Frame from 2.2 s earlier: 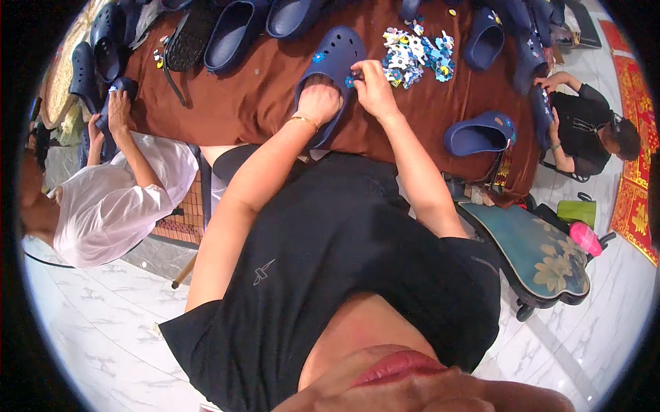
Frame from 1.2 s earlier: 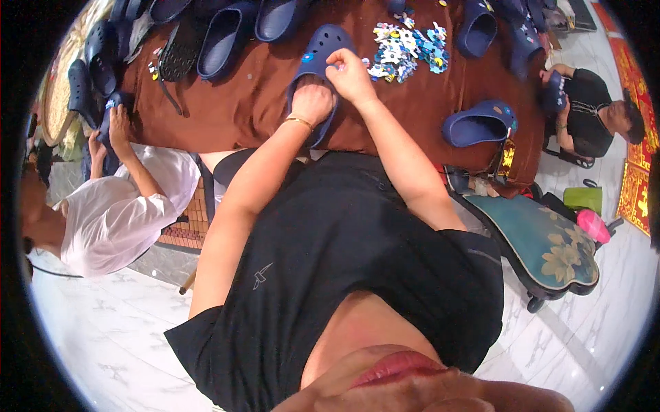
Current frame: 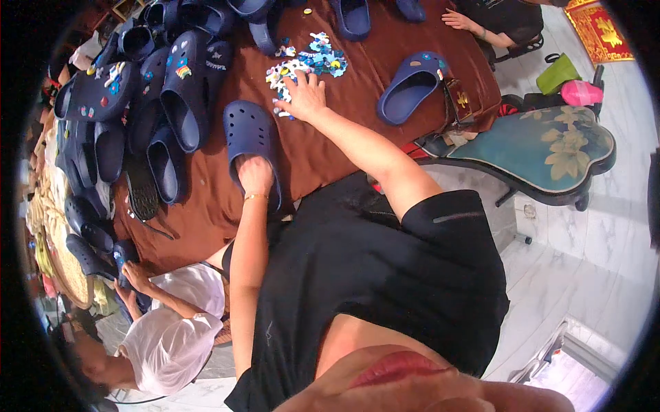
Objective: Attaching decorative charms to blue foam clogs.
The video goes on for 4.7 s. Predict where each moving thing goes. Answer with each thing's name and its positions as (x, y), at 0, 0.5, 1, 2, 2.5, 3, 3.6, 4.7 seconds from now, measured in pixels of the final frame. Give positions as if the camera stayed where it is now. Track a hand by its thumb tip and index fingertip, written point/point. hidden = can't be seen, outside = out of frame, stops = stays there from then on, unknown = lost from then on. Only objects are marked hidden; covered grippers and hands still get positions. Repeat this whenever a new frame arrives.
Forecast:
handful of blue and white charms: (299, 79) (368, 28) (429, 38) (370, 23) (370, 23) (370, 23) (370, 23) hidden
small pink and white charm: hidden hidden hidden (307, 72) (252, 124) (253, 124) (266, 127) (266, 127)
large white, blue and yellow charm: hidden hidden hidden hidden hidden hidden (274, 97) (251, 120)
right hand: (279, 105)/(287, 79) (367, 23)/(366, 23) (449, 28)/(441, 33) (312, 74)/(314, 67) (264, 123)/(264, 120) (262, 118)/(260, 117) (286, 92)/(290, 86) (262, 111)/(265, 105)

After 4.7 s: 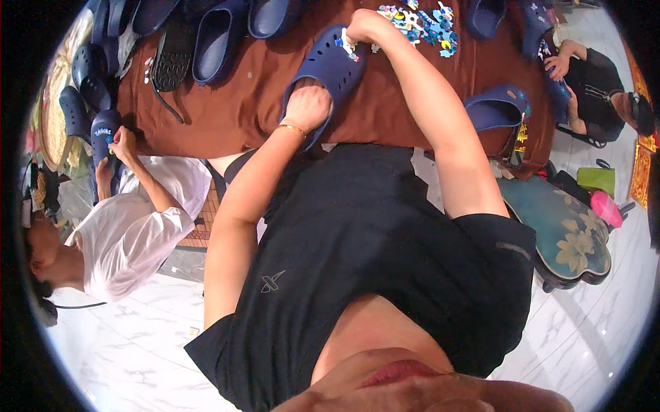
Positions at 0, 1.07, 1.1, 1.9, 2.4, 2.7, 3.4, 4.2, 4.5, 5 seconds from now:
large white, blue and yellow charm: (345, 42) (329, 39) stops
small white charm: hidden hidden hidden (374, 44) (327, 56) (321, 54) (317, 51) stops
small blue and white charm: hidden hidden hidden hidden hidden hidden hidden (392, 37) (351, 31) (344, 43)
right hand: (348, 39)/(352, 35) (337, 35)/(345, 31) (338, 36)/(345, 32) (373, 55)/(381, 48) (327, 53)/(320, 48) (325, 54)/(315, 46) (392, 28)/(395, 24) (393, 42)/(397, 39) (352, 35)/(356, 29) (351, 57)/(348, 48)

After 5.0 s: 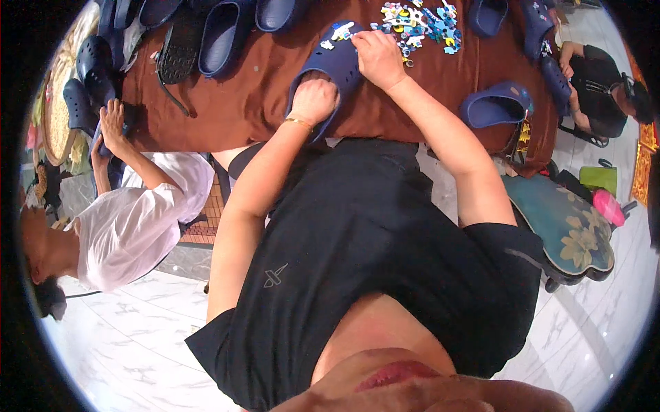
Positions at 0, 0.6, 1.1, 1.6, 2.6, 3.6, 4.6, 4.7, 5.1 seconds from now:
small pink and blue charm: hidden hidden (384, 27) (358, 63) stops
small white figure charm: hidden hidden hidden hidden (402, 50) (343, 76) stops
right hand: (360, 51)/(358, 42) (389, 30)/(389, 19) (386, 35)/(390, 33) (357, 64)/(366, 57) (398, 43)/(406, 39) (345, 79)/(355, 70) (369, 42)/(370, 38) (338, 45)/(339, 40) (323, 47)/(318, 41)

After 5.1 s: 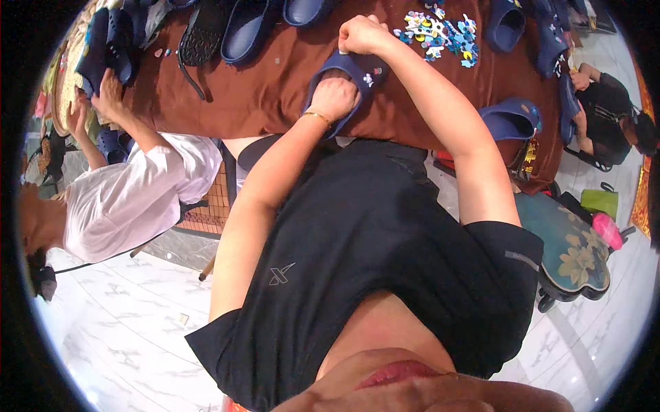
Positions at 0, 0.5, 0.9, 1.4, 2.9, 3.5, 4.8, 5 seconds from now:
navy foam clog: (346, 78) (349, 84) (343, 83) (347, 73) (345, 81) (365, 86) (352, 72) (352, 68)
right hand: (346, 48)/(342, 43) (351, 61)/(347, 55) (342, 52)/(344, 48) (342, 86)/(344, 59) (343, 72)/(344, 54) (380, 69)/(370, 53) (349, 39)/(359, 38) (355, 29)/(366, 33)

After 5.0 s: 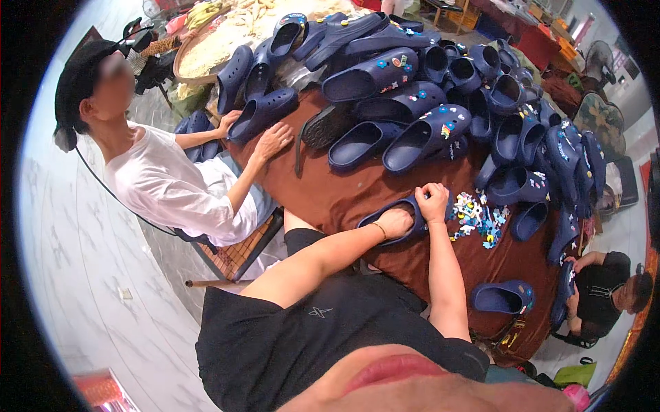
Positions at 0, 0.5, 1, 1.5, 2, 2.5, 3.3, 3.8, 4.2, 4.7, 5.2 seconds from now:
navy foam clog: (402, 218) (403, 220) (403, 219) (408, 218) (408, 218) (415, 214) (409, 211) (404, 206) (379, 202) (369, 202) (359, 193)
navy clog with rainbow charm: (426, 138) (426, 138) (426, 138) (426, 138) (426, 138) (426, 138) (426, 138) (426, 138) (426, 138) (427, 139) (440, 184)
left hand: (410, 227)/(405, 227) (408, 230)/(404, 229) (411, 230)/(405, 229) (415, 230)/(408, 228) (412, 232)/(406, 230) (404, 223)/(401, 223) (401, 221)/(397, 222) (393, 212)/(390, 212) (365, 211)/(362, 211) (359, 211)/(356, 213) (347, 201)/(345, 201)
right hand: (419, 190)/(425, 196) (430, 188)/(432, 189) (430, 190)/(434, 200) (448, 197)/(451, 206) (444, 208)/(457, 210) (455, 218)/(453, 219) (433, 219)/(444, 220) (435, 225)/(441, 218) (475, 216)/(470, 216) (413, 142)/(453, 146) (443, 198)/(451, 193)

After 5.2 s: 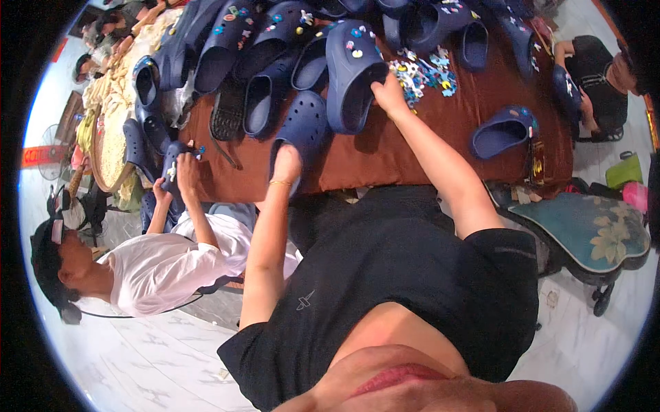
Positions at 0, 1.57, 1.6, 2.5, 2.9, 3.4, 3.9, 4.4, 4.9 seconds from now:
navy clog with rainbow charm: (354, 74) (364, 90) (364, 89) (369, 88) (365, 94) stops
left hand: (295, 154)/(295, 155) (370, 131)/(345, 94) (370, 131)/(345, 94) (371, 128)/(345, 93) (373, 134)/(348, 98) (374, 132)/(345, 98) (382, 128)/(353, 92) (381, 129)/(354, 93) (379, 136)/(352, 100)
right hand: (371, 83)/(376, 74) (370, 86)/(375, 87) (370, 86)/(376, 87) (393, 62)/(395, 71) (367, 60)/(372, 63) (369, 56)/(371, 63) (379, 58)/(383, 66) (392, 64)/(388, 66) (386, 52)/(374, 54)

